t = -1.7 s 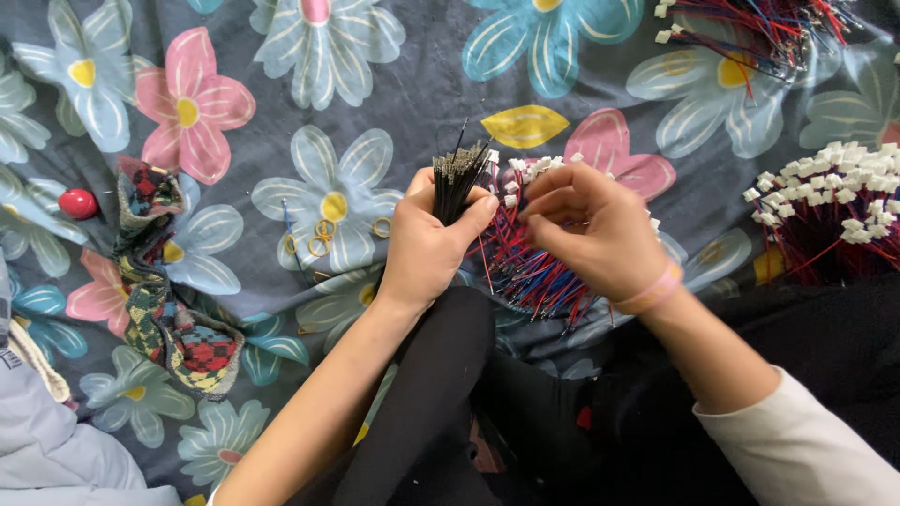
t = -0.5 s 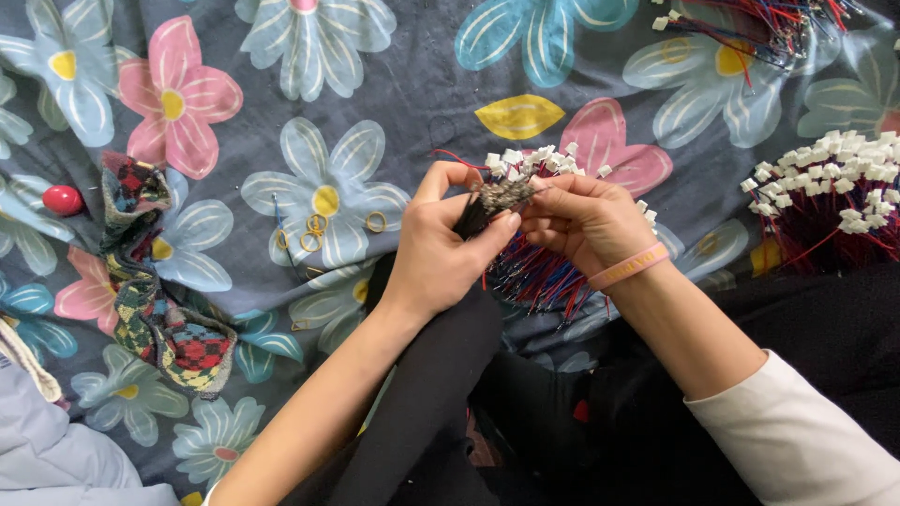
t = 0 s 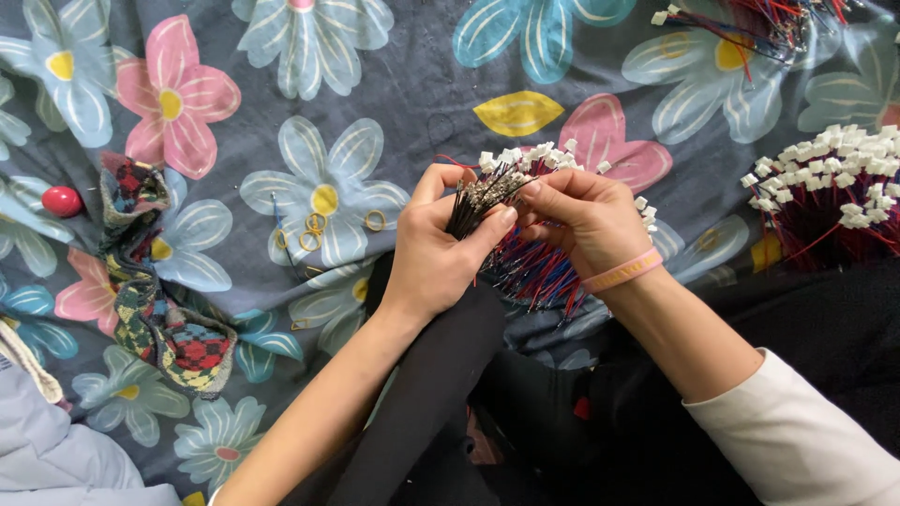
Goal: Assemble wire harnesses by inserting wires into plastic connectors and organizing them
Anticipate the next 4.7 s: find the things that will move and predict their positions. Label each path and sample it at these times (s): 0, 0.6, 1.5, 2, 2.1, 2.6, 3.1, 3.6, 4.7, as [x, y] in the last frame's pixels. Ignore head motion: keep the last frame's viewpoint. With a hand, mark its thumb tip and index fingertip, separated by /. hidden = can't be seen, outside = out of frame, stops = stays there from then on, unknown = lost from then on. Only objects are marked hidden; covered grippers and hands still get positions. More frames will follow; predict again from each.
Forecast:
bundle of black wires: [478, 201] [463, 177] [468, 187] [464, 181] [464, 179] [452, 173] [455, 180] [468, 188] [446, 181]
left hand: [507, 217]/[500, 222] [486, 183]/[477, 193] [501, 207]/[492, 204] [500, 206]/[495, 205] [502, 203]/[497, 202] [476, 174]/[476, 176] [494, 205]/[488, 200] [499, 210]/[495, 207] [485, 195]/[475, 194]
right hand: [524, 188]/[526, 191] [530, 145]/[519, 139] [528, 174]/[526, 177] [517, 178]/[514, 177] [517, 174]/[513, 174] [507, 196]/[506, 171] [520, 194]/[523, 195] [526, 175]/[527, 185] [521, 193]/[520, 184]

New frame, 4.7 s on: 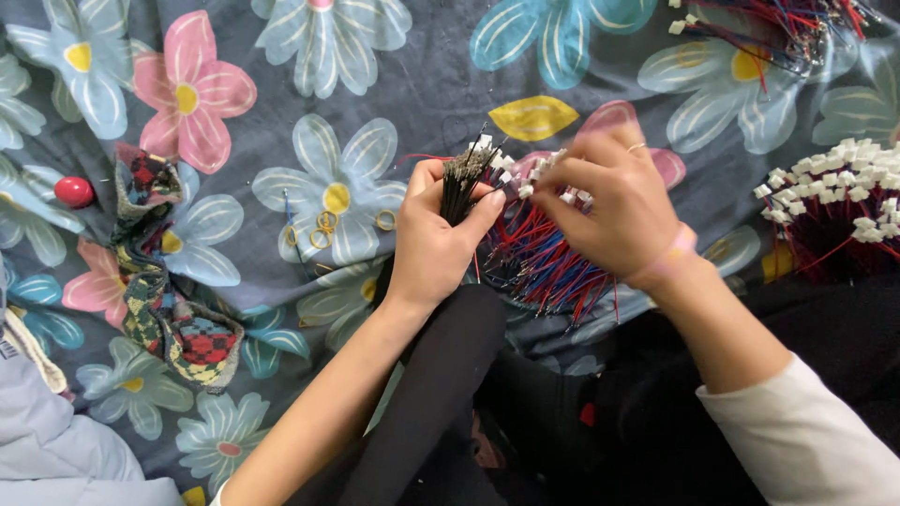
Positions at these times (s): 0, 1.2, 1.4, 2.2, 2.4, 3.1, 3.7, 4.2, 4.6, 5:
bundle of black wires: [461, 183] [482, 197] [483, 199] [458, 183] [458, 182] [474, 192] [468, 187] [459, 189] [479, 199] [480, 196]
left hand: [500, 198]/[489, 197] [514, 213]/[509, 214] [516, 213]/[510, 214] [498, 191]/[486, 193] [501, 195]/[490, 192] [514, 204]/[503, 198] [512, 200]/[502, 196] [511, 200]/[497, 198] [516, 209]/[505, 209] [512, 206]/[502, 209]
right hand: [534, 197]/[534, 188] [542, 177]/[531, 181] [538, 178]/[532, 182] [527, 187]/[529, 170] [522, 191]/[530, 176] [531, 185]/[529, 178] [533, 182]/[530, 180] [539, 185]/[530, 182] [543, 177]/[541, 187] [545, 181]/[540, 185]

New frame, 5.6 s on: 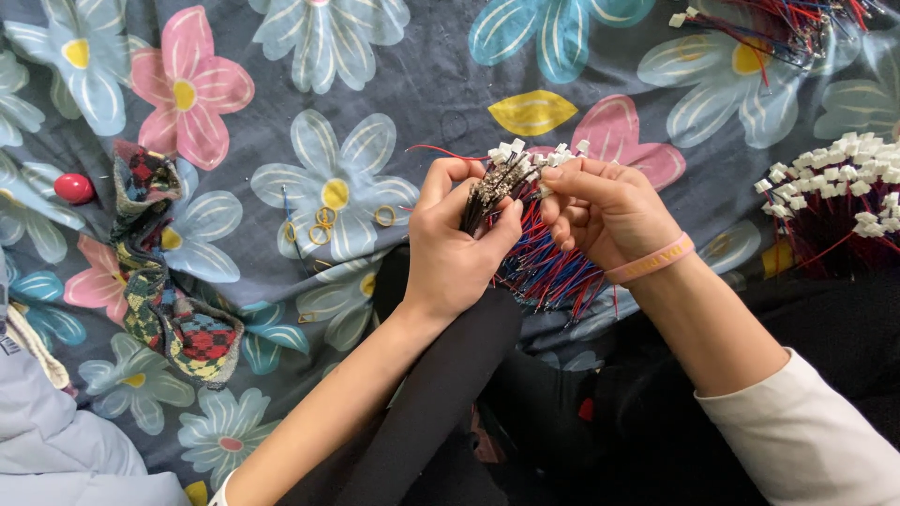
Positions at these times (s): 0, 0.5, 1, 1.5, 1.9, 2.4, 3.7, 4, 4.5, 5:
bundle of black wires: [485, 194] [484, 197] [492, 194] [473, 170] [476, 174] [494, 184] [494, 179] [493, 180] [498, 183] [484, 177]
left hand: [513, 203]/[503, 209] [523, 205]/[514, 207] [524, 198]/[514, 197] [496, 178]/[485, 180] [501, 180]/[490, 187] [520, 195]/[502, 211] [519, 203]/[513, 204] [514, 202]/[510, 204] [514, 186]/[505, 185] [511, 186]/[492, 205]
right hand: [547, 175]/[545, 182] [547, 178]/[546, 185] [541, 178]/[541, 185] [540, 173]/[538, 155] [540, 180]/[545, 180] [553, 179]/[545, 164] [536, 193]/[529, 179] [537, 193]/[531, 179] [560, 148]/[556, 127] [539, 189]/[537, 181]

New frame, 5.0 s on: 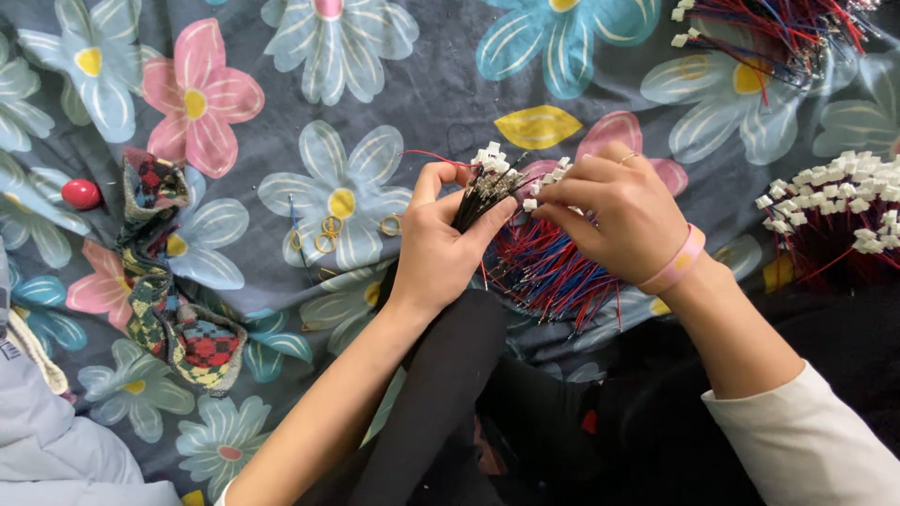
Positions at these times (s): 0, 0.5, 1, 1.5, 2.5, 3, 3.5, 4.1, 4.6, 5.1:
bundle of black wires: [484, 195] [495, 205] [490, 201] [492, 198] [470, 183] [508, 205] [476, 187] [484, 194] [471, 184] [482, 185]
left hand: [510, 205]/[491, 223] [523, 223]/[508, 230] [518, 218]/[503, 228] [519, 219]/[509, 225] [495, 184]/[492, 193] [520, 214]/[515, 200] [497, 194]/[498, 198] [509, 216]/[501, 221] [511, 210]/[503, 205] [516, 213]/[509, 210]
right hand: [537, 207]/[535, 199] [549, 200]/[540, 177] [548, 197]/[539, 174] [547, 193]/[545, 180] [531, 195]/[527, 173] [555, 160]/[546, 130] [532, 189]/[529, 172] [522, 187]/[520, 177] [541, 182]/[526, 182] [544, 175]/[525, 174]

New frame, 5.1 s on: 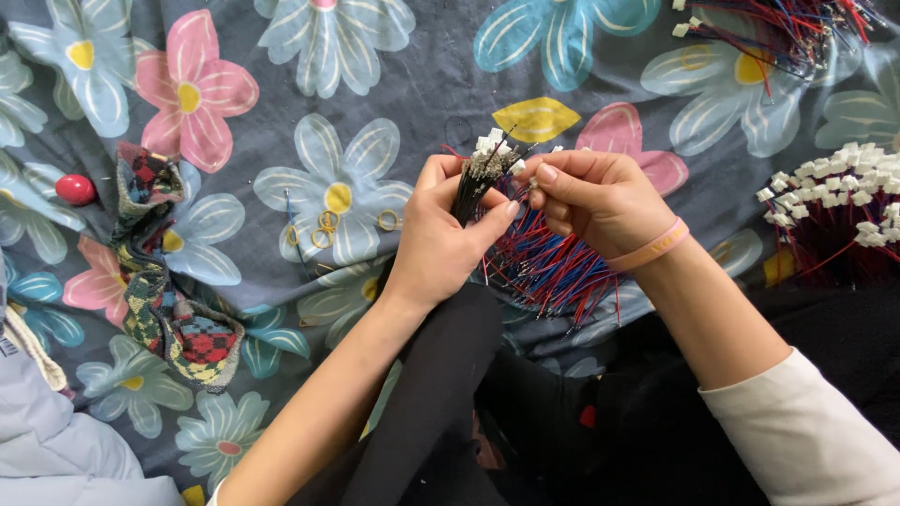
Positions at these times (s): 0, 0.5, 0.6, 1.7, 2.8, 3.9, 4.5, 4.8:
left hand: [512, 208]/[505, 205] [508, 199]/[501, 197] [510, 199]/[503, 197] [515, 185]/[508, 194] [515, 202]/[507, 198] [513, 202]/[502, 195] [515, 209]/[506, 203] [520, 209]/[509, 202]
right hand: [541, 169]/[522, 168] [538, 168]/[520, 170] [537, 169]/[521, 169] [529, 184]/[536, 170] [526, 189]/[525, 176] [528, 196]/[526, 187] [525, 199]/[523, 183] [533, 190]/[532, 181]

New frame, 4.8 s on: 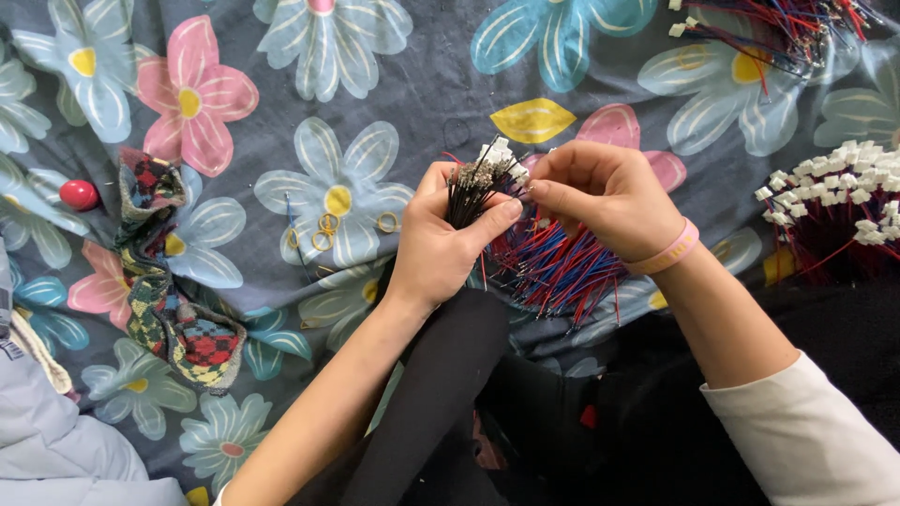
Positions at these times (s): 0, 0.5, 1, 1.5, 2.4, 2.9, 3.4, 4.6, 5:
bundle of black wires: [470, 193] [472, 196] [472, 196] [472, 199] [492, 205] [479, 194] [479, 197] [472, 193] [471, 191]
right hand: [531, 192]/[530, 183] [538, 186]/[533, 187] [540, 186]/[535, 187] [545, 177]/[541, 179] [543, 180]/[539, 181] [541, 178]/[539, 178] [537, 178]/[537, 178] [526, 187]/[529, 186] [489, 219]/[519, 126]

